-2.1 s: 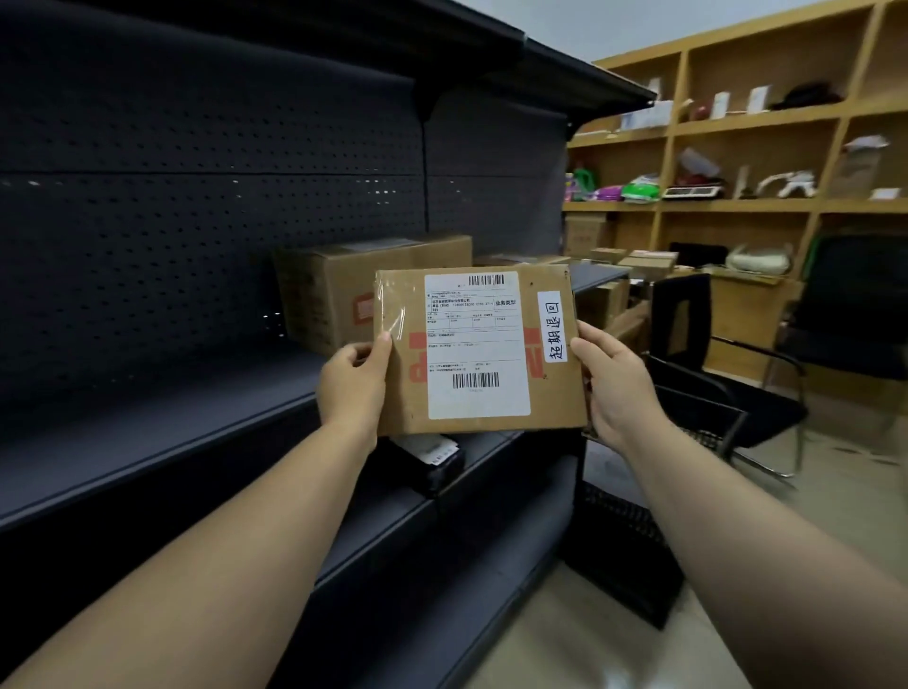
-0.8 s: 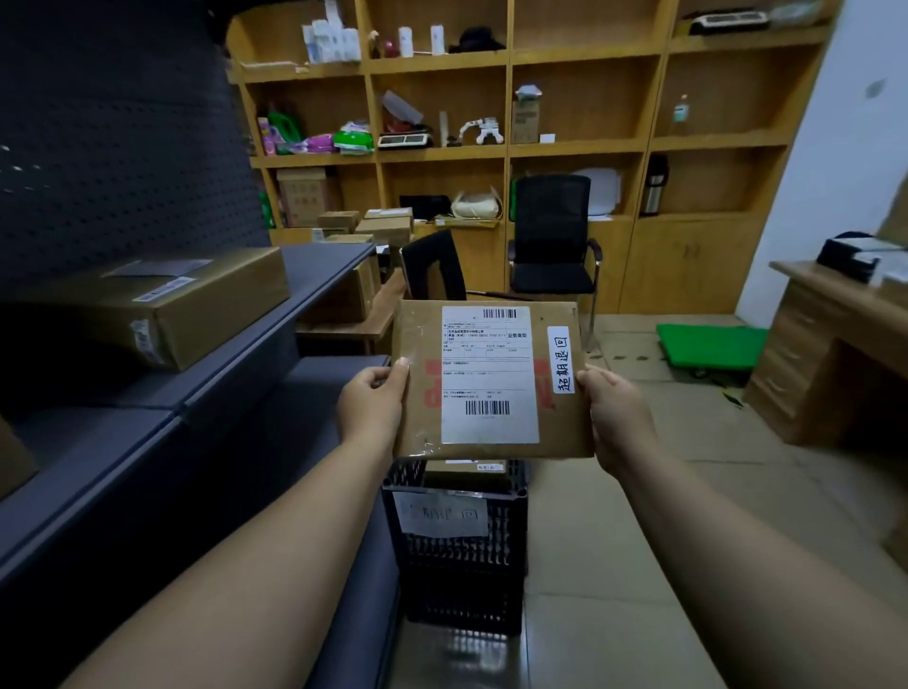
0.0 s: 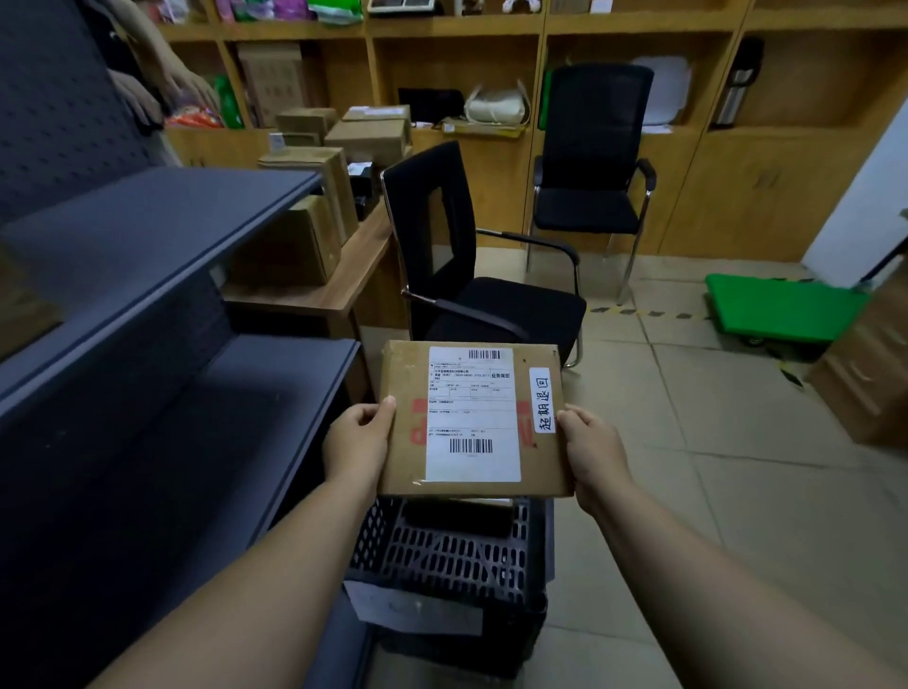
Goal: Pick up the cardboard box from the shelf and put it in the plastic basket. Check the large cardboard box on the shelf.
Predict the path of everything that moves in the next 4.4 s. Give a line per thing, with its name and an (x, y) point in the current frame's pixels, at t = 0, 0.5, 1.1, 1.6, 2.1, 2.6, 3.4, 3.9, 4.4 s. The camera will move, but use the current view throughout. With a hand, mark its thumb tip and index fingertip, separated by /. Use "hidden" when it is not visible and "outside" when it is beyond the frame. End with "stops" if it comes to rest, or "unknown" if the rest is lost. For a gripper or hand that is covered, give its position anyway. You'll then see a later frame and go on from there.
cardboard box with red print and white label: (474, 419) (462, 446) (459, 507) (450, 535) (448, 541) (448, 540) (445, 530) (450, 536) (450, 536)
left hand: (385, 392)/(391, 409) (397, 425)/(401, 441) (404, 488)/(408, 504) (399, 516)/(404, 532) (397, 525)/(401, 541) (401, 519)/(401, 536) (406, 507)/(398, 520) (415, 414)/(406, 416) (348, 422)/(326, 432)
right hand: (559, 417)/(534, 416) (529, 448)/(511, 449) (517, 508)/(502, 512) (507, 538)/(489, 539) (498, 549)/(481, 545) (498, 548)/(482, 544) (495, 522)/(492, 523) (478, 435)/(482, 426) (455, 402)/(455, 401)

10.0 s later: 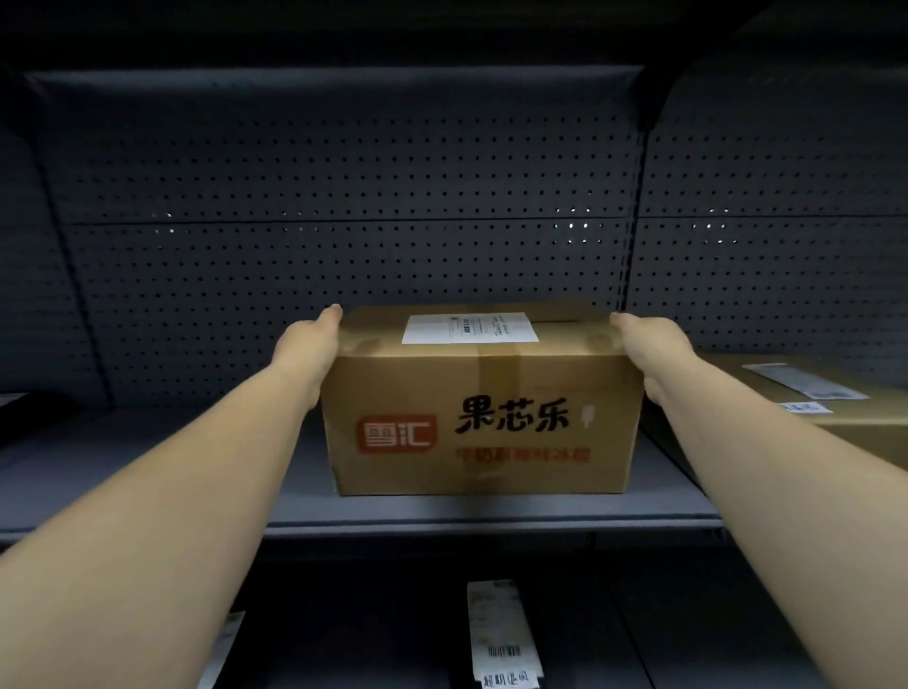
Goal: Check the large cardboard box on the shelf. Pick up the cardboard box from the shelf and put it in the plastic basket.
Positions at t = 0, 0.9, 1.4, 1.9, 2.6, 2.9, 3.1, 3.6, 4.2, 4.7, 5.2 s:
plain flat cardboard box with white label: (806, 409) (806, 409) (806, 409) (806, 409) (806, 409) (806, 409) (819, 420) (800, 420) (826, 419) outside outside
left hand: (334, 300)/(341, 336) (406, 337)/(379, 338) (530, 447)/(492, 445) (765, 468)/(710, 468) (864, 459)/(802, 469) (790, 414)/(771, 444) (740, 380)/(725, 420) (719, 370)/(718, 391) (750, 376)/(744, 400) (855, 418)/(803, 406) outside
right hand: (615, 309)/(633, 325) (582, 336)/(592, 323) (695, 466)/(700, 438) outside outside outside outside (905, 384)/(901, 400) outside outside outside

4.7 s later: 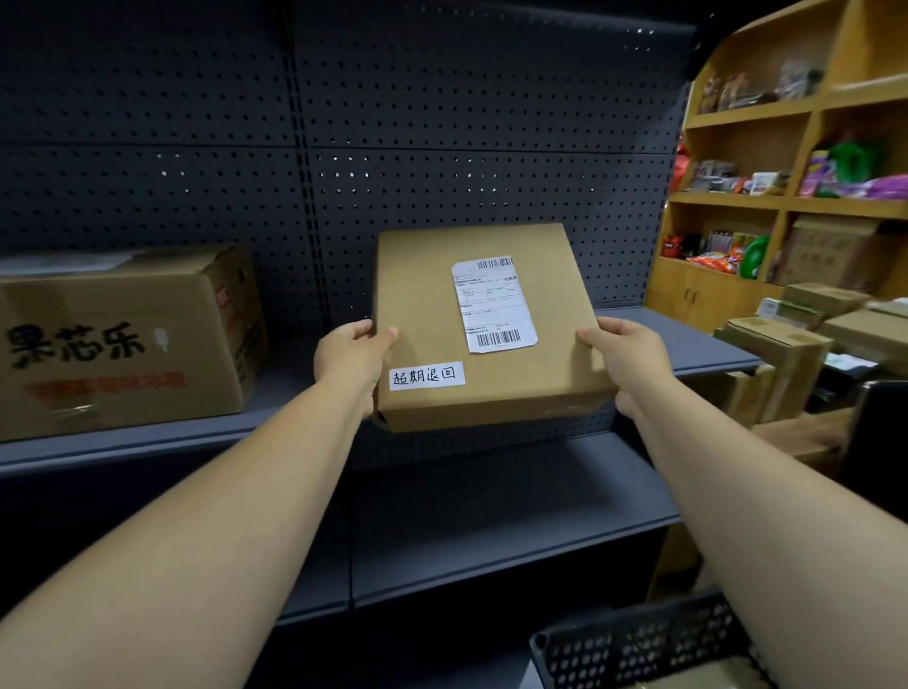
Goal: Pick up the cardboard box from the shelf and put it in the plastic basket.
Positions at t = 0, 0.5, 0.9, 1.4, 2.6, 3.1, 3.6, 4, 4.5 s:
plain flat cardboard box with white label: (487, 325) (547, 344) (690, 378) (838, 479) outside outside outside outside outside
left hand: (393, 323)/(376, 318) (445, 353)/(427, 335) (577, 376)/(560, 355) (715, 442)/(701, 423) (698, 632)/(700, 622) (699, 650)/(704, 645) (694, 656)/(703, 654) (692, 661)/(696, 657) (729, 655)/(728, 642)
right hand: (582, 324)/(585, 318) (654, 369)/(658, 355) (813, 419)/(819, 403) outside outside outside outside outside outside

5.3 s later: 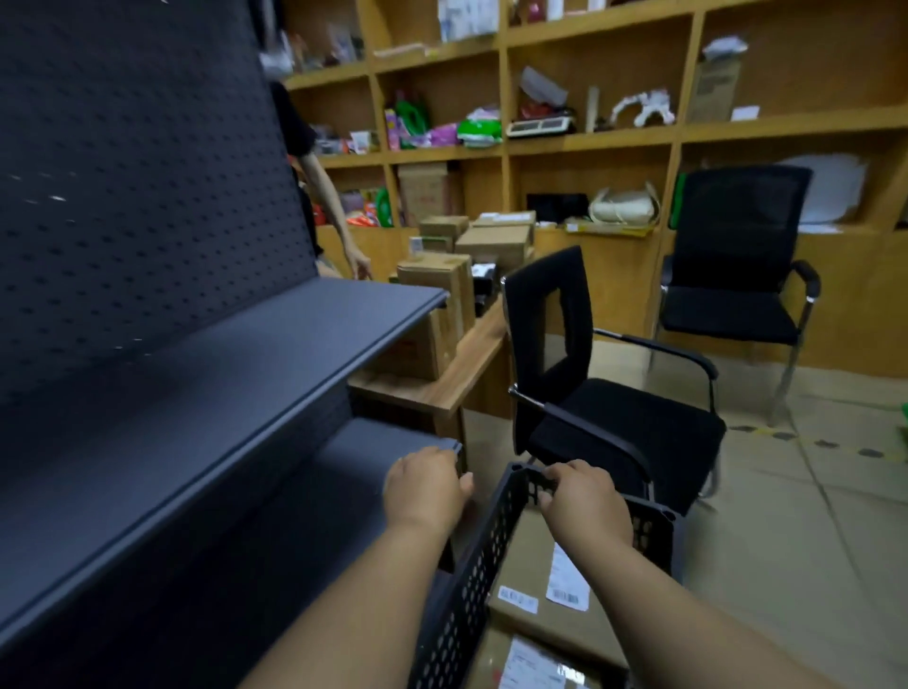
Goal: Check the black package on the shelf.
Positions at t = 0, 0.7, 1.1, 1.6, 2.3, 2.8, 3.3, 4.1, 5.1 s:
left hand: (467, 462)/(449, 453) outside unknown
right hand: (540, 480)/(545, 464) outside unknown

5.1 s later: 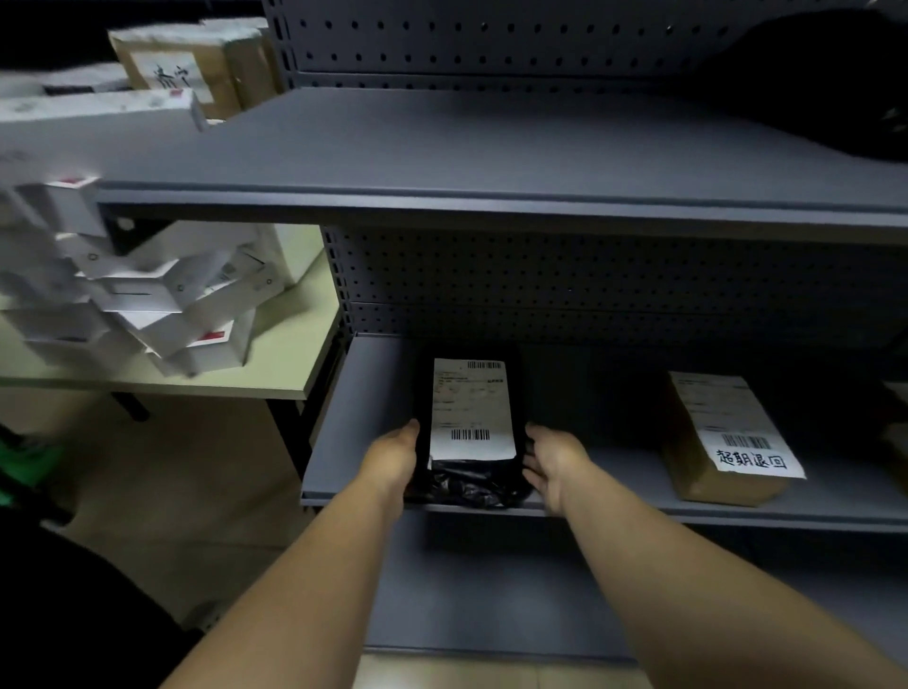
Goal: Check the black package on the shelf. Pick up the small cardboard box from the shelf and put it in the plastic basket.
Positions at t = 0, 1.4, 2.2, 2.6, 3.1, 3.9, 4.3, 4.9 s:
black plastic package with white label: (471, 426) (486, 449) (504, 430) (497, 431) (493, 436) (493, 421) stops
left hand: (416, 419)/(420, 430) (418, 493)/(420, 478) (456, 436)/(451, 437) (459, 436)/(453, 438) (451, 439)/(431, 434) (551, 446)/(525, 438) (686, 461)/(649, 460) (784, 466)/(747, 482)
right hand: (524, 426)/(517, 434) (541, 509)/(544, 477) (549, 445)/(554, 434) (532, 440)/(540, 435) (530, 447)/(533, 444) (653, 463)/(654, 437) (816, 488)/(800, 462) outside/(907, 448)

